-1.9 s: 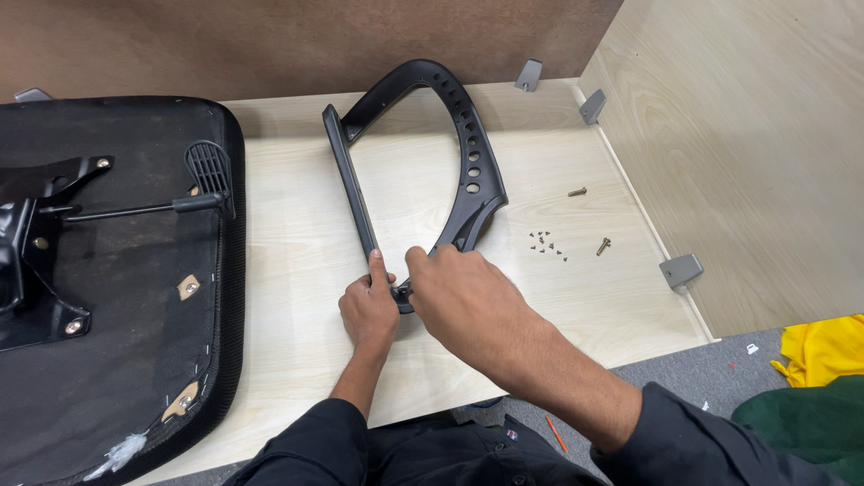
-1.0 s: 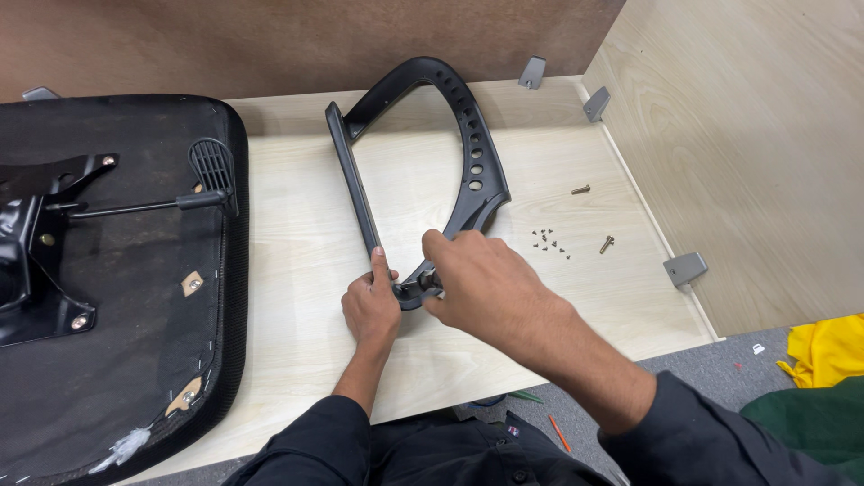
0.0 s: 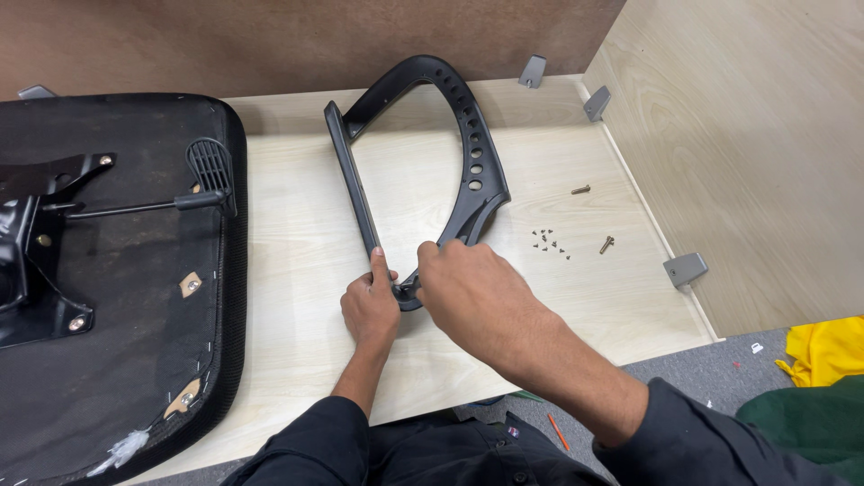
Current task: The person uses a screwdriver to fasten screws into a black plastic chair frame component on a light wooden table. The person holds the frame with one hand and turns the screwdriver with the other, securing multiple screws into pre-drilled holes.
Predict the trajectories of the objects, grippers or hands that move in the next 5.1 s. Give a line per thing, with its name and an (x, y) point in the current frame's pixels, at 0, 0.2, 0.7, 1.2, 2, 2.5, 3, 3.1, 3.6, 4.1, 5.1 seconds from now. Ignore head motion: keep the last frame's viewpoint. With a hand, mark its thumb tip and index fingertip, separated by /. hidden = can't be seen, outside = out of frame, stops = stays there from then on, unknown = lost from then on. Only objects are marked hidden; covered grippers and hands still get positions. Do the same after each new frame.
right hand: (431, 292)/(446, 283) (437, 291)/(443, 264) (426, 296)/(445, 288) (447, 284)/(421, 262) (448, 292)/(438, 279) (455, 289)/(436, 270) (439, 308)/(451, 295) (457, 290)/(435, 278) (426, 303)/(441, 294) (446, 289)/(430, 274) (433, 292)/(449, 289)

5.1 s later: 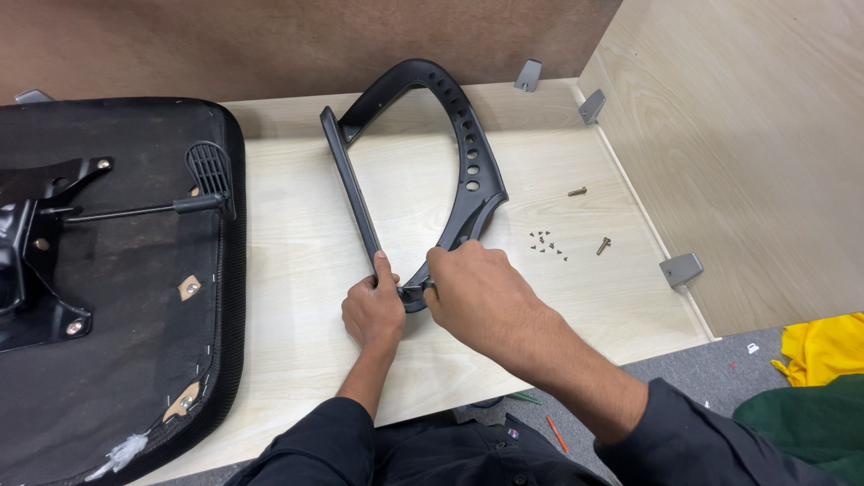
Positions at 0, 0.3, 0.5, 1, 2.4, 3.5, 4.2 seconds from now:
black plastic chair armrest frame: (471, 201) (472, 201) (469, 198) (474, 199) (456, 186) (448, 184) (448, 181)
black-handled screwdriver: (428, 283) (434, 285) (439, 284) (444, 288) (419, 282) (397, 279) hidden
left hand: (382, 255)/(400, 289) (390, 256)/(401, 291) (389, 256)/(400, 289) (398, 258)/(399, 293) (363, 240)/(397, 286) stops
right hand: (436, 293)/(452, 290) (462, 292)/(443, 272) (468, 296)/(452, 278) (454, 303)/(458, 283) (440, 323)/(433, 305) (414, 293)/(422, 299) (413, 292)/(411, 283)

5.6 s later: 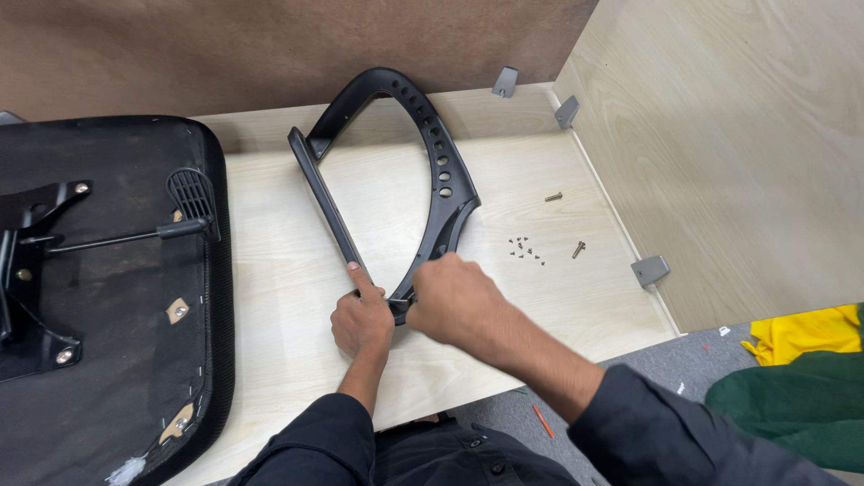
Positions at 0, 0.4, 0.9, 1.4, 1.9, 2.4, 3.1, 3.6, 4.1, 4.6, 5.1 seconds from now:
black-handled screwdriver: (410, 300) (408, 302) (401, 303) (399, 302) (409, 306) (412, 308) (417, 311) (426, 314) (417, 320) (420, 315) (407, 302)
left hand: (354, 263)/(388, 301) (357, 263)/(390, 301) (356, 262)/(389, 300) (358, 262)/(390, 301) (357, 264)/(389, 304) (357, 266)/(389, 304) (355, 266)/(387, 305) (382, 279)/(392, 306) (383, 277)/(393, 304) (382, 270)/(394, 301) (384, 270)/(395, 303)
right hand: (431, 313)/(440, 316) (443, 313)/(440, 309) (431, 318)/(435, 322) (437, 312)/(440, 309) (435, 318)/(434, 313) (425, 323)/(429, 318) (447, 337)/(432, 305) (453, 324)/(449, 317) (438, 331)/(441, 327) stops

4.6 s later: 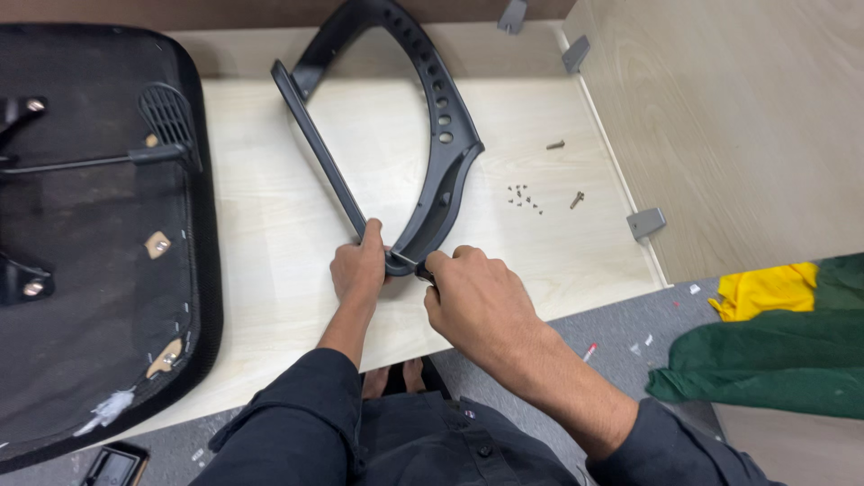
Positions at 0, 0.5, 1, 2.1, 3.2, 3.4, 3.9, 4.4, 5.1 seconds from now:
black-handled screwdriver: (424, 270) (410, 256) (409, 256) (415, 257) (399, 251) (417, 255) (406, 253) (400, 254) (411, 253)
right hand: (440, 290)/(444, 282) (442, 288)/(436, 276) (429, 273)/(434, 282) (433, 259)/(440, 266) (435, 261)/(436, 270) (436, 259)/(434, 262) (444, 255)/(443, 260) (429, 270)/(432, 276) (446, 255)/(448, 263)

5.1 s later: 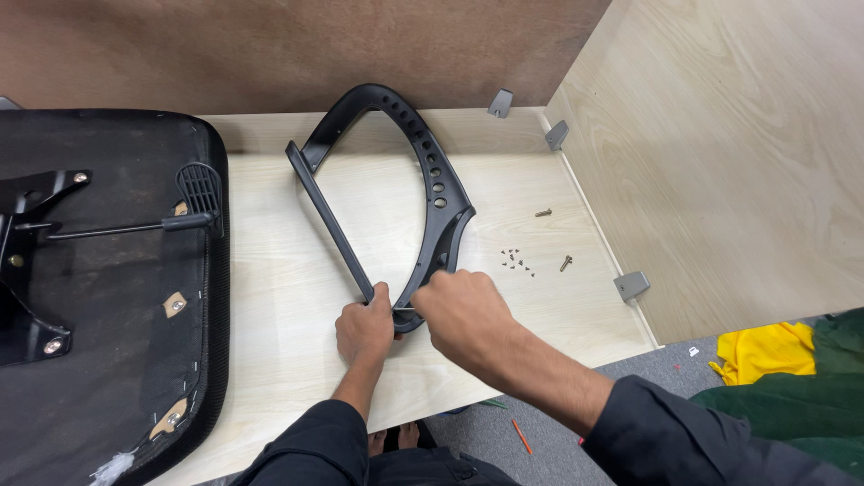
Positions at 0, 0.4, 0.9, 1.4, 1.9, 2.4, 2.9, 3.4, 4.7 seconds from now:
left hand: (383, 286)/(393, 320) (383, 287)/(394, 320) (382, 288)/(394, 319) (383, 286)/(389, 321) (380, 288)/(392, 321) (381, 288)/(391, 320) (379, 290)/(390, 321) (376, 281)/(390, 316) (368, 275)/(390, 318)
right hand: (443, 311)/(445, 318) (429, 324)/(430, 331) (450, 329)/(435, 306) (438, 316)/(438, 319) (441, 313)/(441, 317) (431, 319)/(434, 314) (433, 318)/(439, 331) (450, 308)/(435, 306) (443, 345)/(433, 331)

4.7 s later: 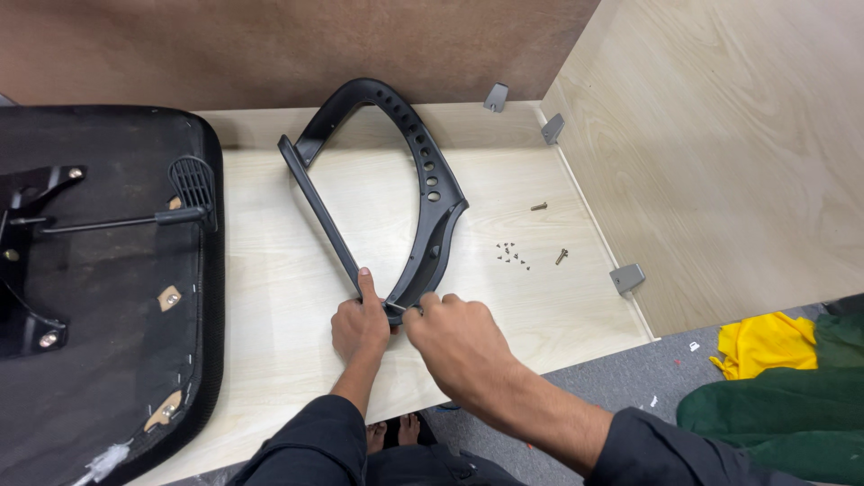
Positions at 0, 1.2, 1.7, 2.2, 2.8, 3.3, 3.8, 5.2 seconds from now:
right hand: (438, 337)/(429, 323) (450, 338)/(430, 315) (428, 344)/(429, 330) (430, 342)/(427, 323) (422, 311)/(431, 317) (434, 328)/(433, 298) (426, 313)/(439, 326) (429, 296)/(437, 310)

